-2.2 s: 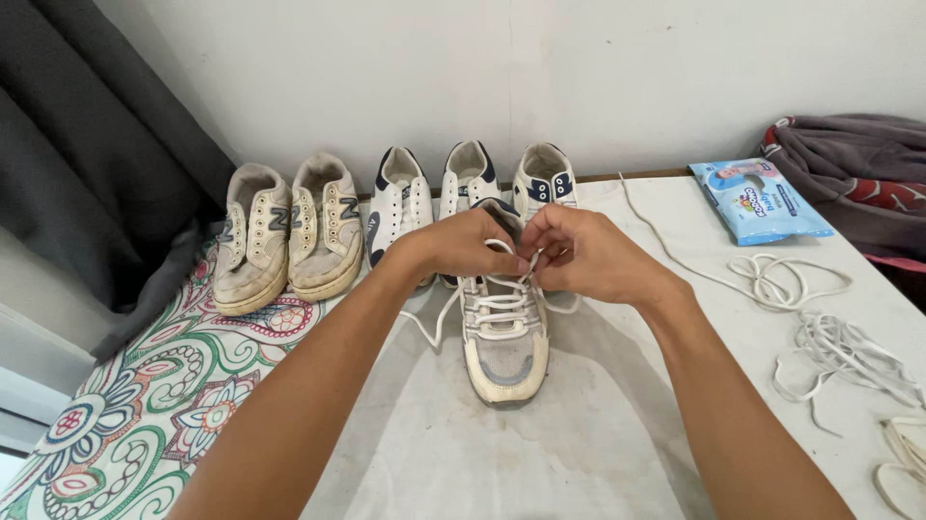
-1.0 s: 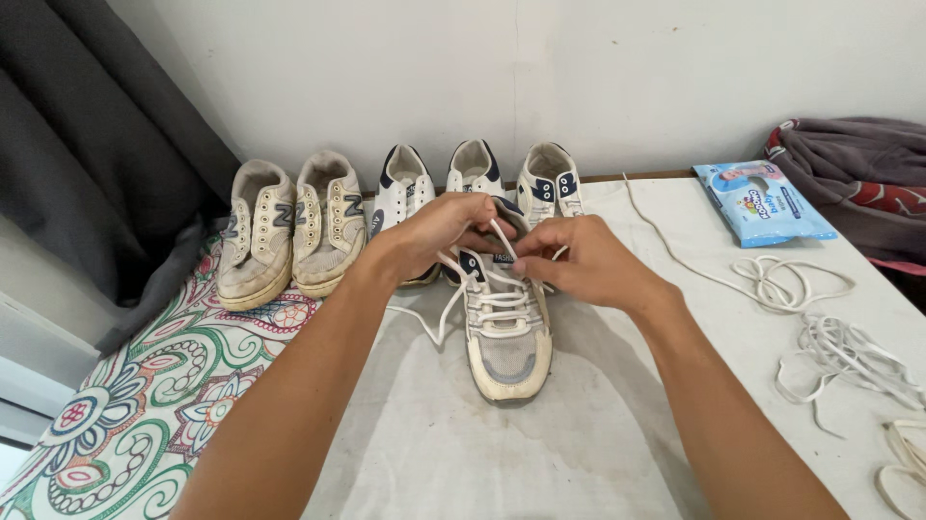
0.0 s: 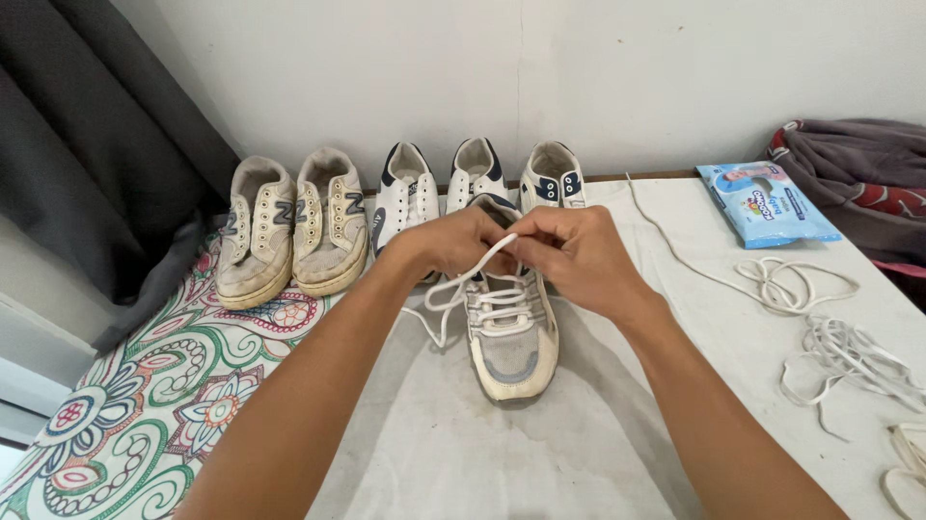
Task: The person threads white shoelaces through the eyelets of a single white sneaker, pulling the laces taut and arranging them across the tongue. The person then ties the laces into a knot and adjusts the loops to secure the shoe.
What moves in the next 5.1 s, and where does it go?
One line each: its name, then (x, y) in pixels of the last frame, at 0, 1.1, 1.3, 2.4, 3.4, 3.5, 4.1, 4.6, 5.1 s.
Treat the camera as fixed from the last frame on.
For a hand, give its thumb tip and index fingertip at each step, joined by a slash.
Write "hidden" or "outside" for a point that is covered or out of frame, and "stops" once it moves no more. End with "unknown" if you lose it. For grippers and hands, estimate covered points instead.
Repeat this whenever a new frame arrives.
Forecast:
white shoelace: (493, 286) (503, 287) (503, 287) (503, 288) (503, 286) (503, 285) (509, 268) (520, 278) (512, 292)
left hand: (510, 275)/(515, 268) (527, 261)/(526, 262) (520, 267)/(519, 262) (518, 263)/(519, 265) (510, 249)/(511, 255) (512, 249)/(510, 258) (507, 251)/(519, 256) (506, 258)/(513, 265) (477, 270)/(492, 256)
right hand: (515, 245)/(508, 244) (545, 260)/(521, 239) (531, 271)/(514, 245) (537, 286)/(532, 252) (538, 274)/(525, 257) (528, 274)/(528, 249) (634, 172)/(630, 175) (708, 165)/(702, 169) (527, 238)/(532, 251)

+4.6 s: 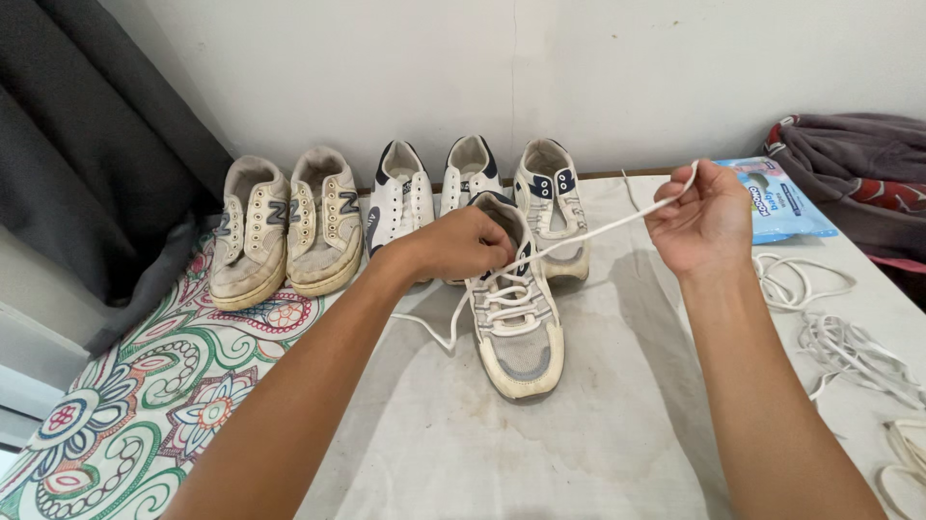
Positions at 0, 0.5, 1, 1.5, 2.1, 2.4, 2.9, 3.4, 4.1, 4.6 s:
white shoelace: (517, 277) (508, 292) (500, 292) (494, 295) (499, 290) (509, 285) (498, 294) (503, 292) stops
left hand: (501, 257)/(509, 265) (472, 270)/(487, 256) (467, 274)/(468, 265) (465, 274)/(466, 261) (464, 271)/(467, 263) stops
right hand: (703, 160)/(697, 165) (521, 237)/(527, 250) (512, 262)/(512, 259) (494, 266)/(497, 270) (515, 257)/(520, 249) (573, 212)/(568, 200) (501, 270)/(500, 261) (522, 260)/(515, 248) (498, 277)/(498, 275) (511, 253)/(512, 250)

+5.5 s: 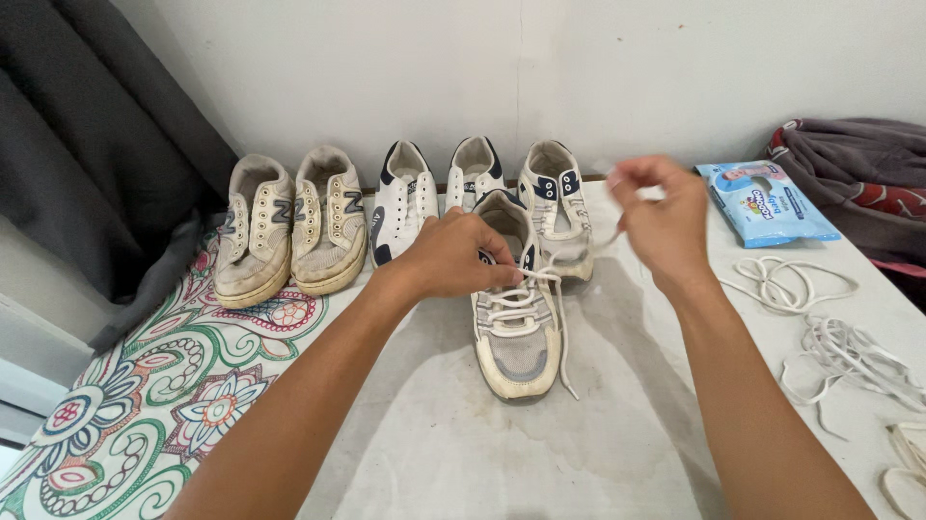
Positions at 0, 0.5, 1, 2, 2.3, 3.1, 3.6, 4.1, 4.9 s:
white shoelace: (527, 289) (516, 295) (517, 292) (541, 276) (532, 288) (518, 293) (519, 295) (517, 290) (528, 290)
left hand: (516, 282)/(506, 276) (514, 268)/(505, 272) (518, 267)/(514, 271) (516, 274)/(505, 275) (519, 274)/(509, 279) (505, 270)/(518, 269) (503, 260)/(506, 258) (509, 245)/(510, 236) (534, 273)/(524, 279)
right hand: (611, 178)/(611, 172) (533, 276)/(536, 274) (542, 275)/(541, 274) (668, 146)/(674, 153) (558, 235)/(554, 237) (533, 276)/(537, 279) (547, 256)/(517, 250) (525, 254)/(525, 252) (569, 177)/(566, 177)

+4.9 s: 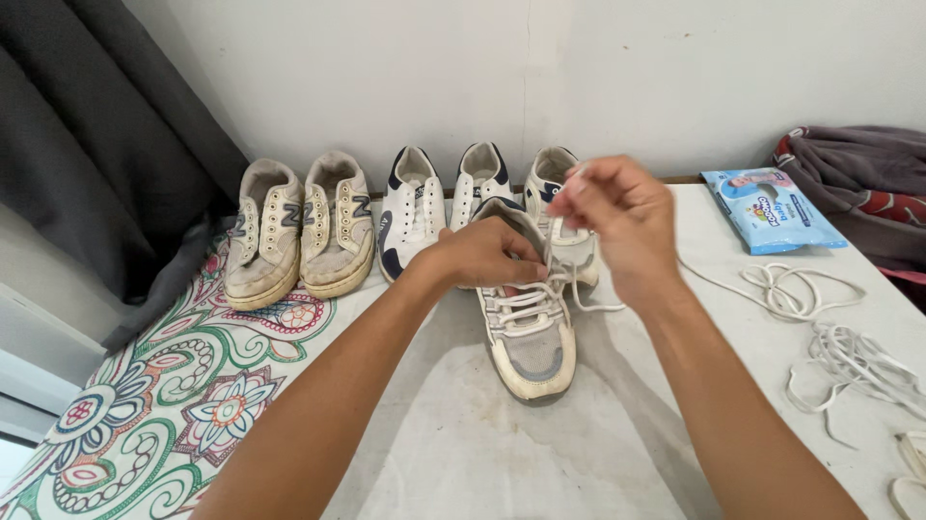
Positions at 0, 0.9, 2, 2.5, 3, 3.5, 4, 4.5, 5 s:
left hand: (540, 275)/(530, 282) (525, 249)/(524, 264) (552, 249)/(541, 266) (539, 254)/(539, 262) (508, 212)/(513, 224) (520, 230)/(520, 238) (507, 276)/(509, 276) (491, 266)/(511, 266) (479, 264)/(505, 256)
right hand: (577, 180)/(574, 181) (566, 274)/(558, 277) (577, 215)/(582, 215) (560, 241)/(550, 212) (555, 250)/(545, 217) (559, 260)/(554, 228) (557, 266)/(561, 269) (735, 137)/(727, 188) (793, 104)/(788, 105)

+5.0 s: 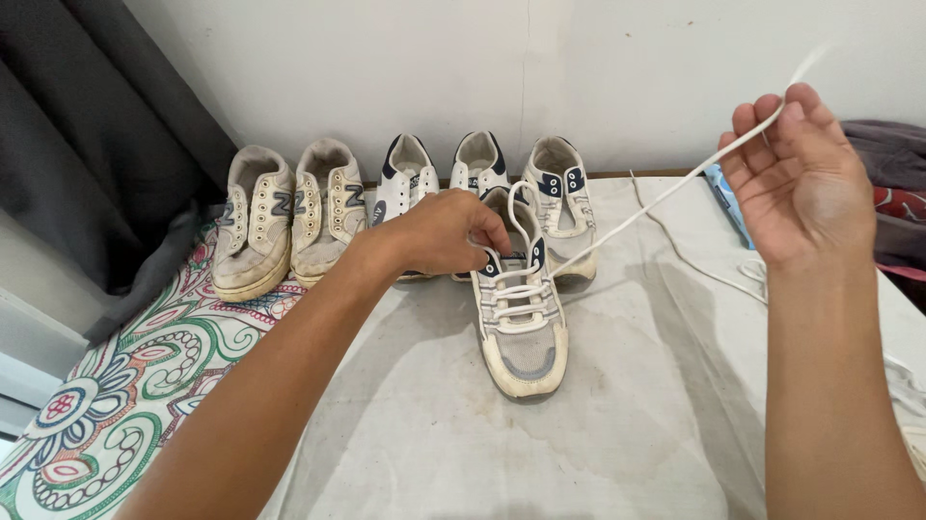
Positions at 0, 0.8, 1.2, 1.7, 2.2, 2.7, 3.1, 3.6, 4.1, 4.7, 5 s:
white shoelace: (540, 276) (520, 282) (523, 282) (523, 291) (521, 301) (516, 301) (521, 281) (522, 273) (516, 294) (518, 291) (518, 282)
left hand: (475, 260)/(502, 252) (490, 266)/(501, 246) (485, 273)/(486, 263) (483, 274)/(483, 270) (488, 287)/(491, 278) (498, 290)/(508, 246) (484, 288)/(501, 254) (500, 263)/(501, 262) (490, 262)/(500, 265) (490, 280)/(487, 275) (497, 263)/(491, 263)
right hand: (799, 99)/(794, 99) (526, 240)/(521, 237) (524, 235)/(510, 223) (519, 280)/(514, 268) (516, 283)/(505, 270) (520, 276)/(513, 269) (609, 201)/(611, 197) (663, 195)/(665, 192) (549, 253)/(518, 242) (553, 265)/(529, 253) (540, 242)/(534, 243)

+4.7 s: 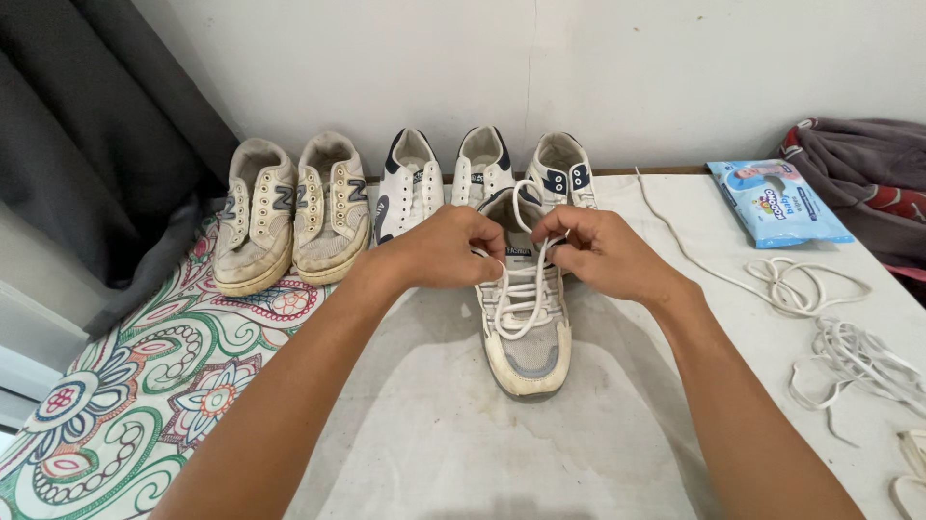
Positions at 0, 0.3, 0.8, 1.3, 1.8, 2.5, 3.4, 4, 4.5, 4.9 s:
white shoelace: (522, 285) (523, 276) (527, 263) (528, 253) (531, 250) (529, 251) (528, 276) (527, 283) (521, 280) (521, 265)
left hand: (494, 272)/(491, 267) (502, 256)/(495, 255) (501, 240)/(492, 242) (504, 237)/(496, 243) (504, 239)/(497, 242) (503, 238)/(500, 237) (522, 242)/(526, 232) (508, 247)/(506, 256) (505, 247)/(506, 226) (520, 217)/(526, 220)
right hand: (559, 258)/(534, 246) (546, 235)/(540, 236) (584, 185)/(578, 179) (643, 156)/(645, 149) (666, 155)/(686, 147) (672, 152)/(674, 138) (555, 202)/(549, 192) (538, 239)/(531, 223) (526, 257)/(529, 249) (547, 218)/(537, 226)

